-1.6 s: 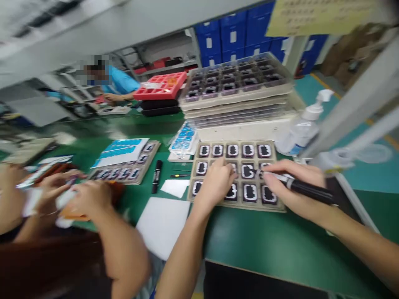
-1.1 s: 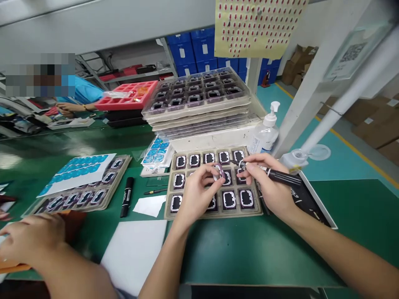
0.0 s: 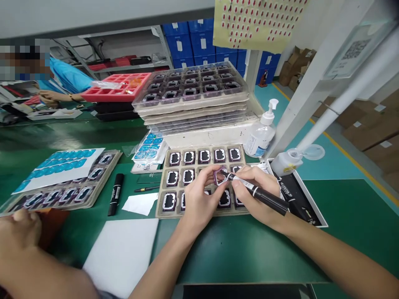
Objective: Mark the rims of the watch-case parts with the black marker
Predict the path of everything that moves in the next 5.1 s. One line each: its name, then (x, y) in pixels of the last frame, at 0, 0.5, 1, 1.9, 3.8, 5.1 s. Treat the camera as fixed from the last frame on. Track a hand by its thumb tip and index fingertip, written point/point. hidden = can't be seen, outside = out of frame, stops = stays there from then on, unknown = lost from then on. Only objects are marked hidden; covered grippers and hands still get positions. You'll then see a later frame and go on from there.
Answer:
purple watch-case part: (219, 176) (220, 177) (219, 177) (202, 176) hidden hidden
purple watch-case part: (188, 176) (188, 176) (188, 176) hidden (217, 172) (224, 177)
left hand: (226, 182)/(221, 168) (225, 182)/(221, 169) (225, 181)/(222, 168) (208, 181)/(204, 166) (225, 185)/(220, 163) (231, 189)/(226, 168)

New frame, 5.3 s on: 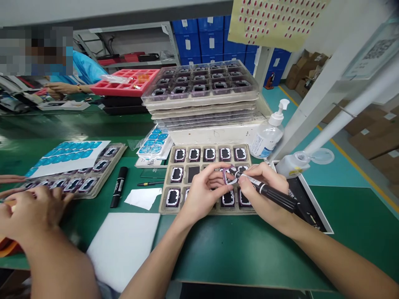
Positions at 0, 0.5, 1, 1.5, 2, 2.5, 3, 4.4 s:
purple watch-case part: (230, 176) (230, 175) (229, 175) (229, 175) (230, 176) (230, 175) (200, 167) (194, 174)
left hand: (237, 188)/(232, 167) (235, 186)/(232, 167) (234, 186)/(231, 166) (233, 185)/(231, 165) (234, 186)/(231, 166) (233, 186)/(231, 166) (205, 176)/(203, 159) (179, 177)/(175, 175)

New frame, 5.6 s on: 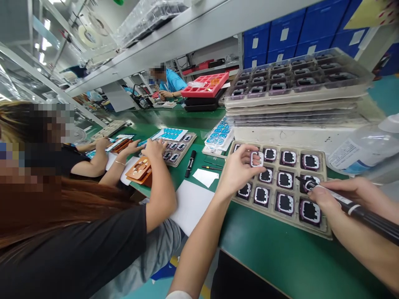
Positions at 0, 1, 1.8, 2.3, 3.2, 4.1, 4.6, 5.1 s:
black marker: (355, 210) (359, 215) (356, 214) (355, 214) (365, 220) (369, 222) (370, 221) (365, 216)
purple watch-case part: (256, 159) (298, 184) (295, 184) (295, 184) (295, 183) (293, 183) (244, 156) (233, 167)
left hand: (269, 170)/(259, 152) (303, 195)/(296, 175) (303, 195)/(296, 175) (303, 195)/(296, 175) (311, 199)/(295, 173) (308, 199)/(294, 173) (252, 161)/(247, 150) (227, 167)/(228, 165)
right hand: (317, 187)/(324, 187) (318, 189)/(323, 193) (318, 190)/(323, 195) (318, 190)/(323, 195) (321, 194)/(326, 196) (323, 195)/(329, 197) (321, 191)/(328, 195) (319, 191)/(327, 193)

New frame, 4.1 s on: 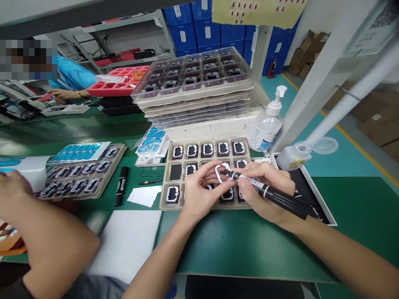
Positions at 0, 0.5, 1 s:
purple watch-case part: (223, 173) (179, 158) (174, 171)
left hand: (235, 183)/(223, 163) (187, 161)/(181, 150) (166, 174)/(168, 171)

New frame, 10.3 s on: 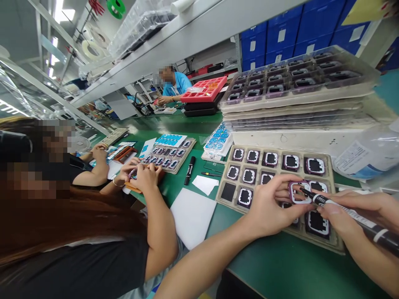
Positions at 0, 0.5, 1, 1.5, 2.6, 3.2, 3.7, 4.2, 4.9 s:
black marker: hidden (357, 226) (370, 239) (387, 255) (387, 261) (384, 261) (372, 240) (366, 235) hidden
left hand: (329, 217)/(303, 181) (319, 213)/(299, 179) (309, 210)/(297, 178) (311, 210)/(295, 178) (308, 209)/(301, 178) (310, 209)/(300, 176) (321, 218)/(302, 177) (320, 222)/(300, 171) (321, 221)/(301, 173)

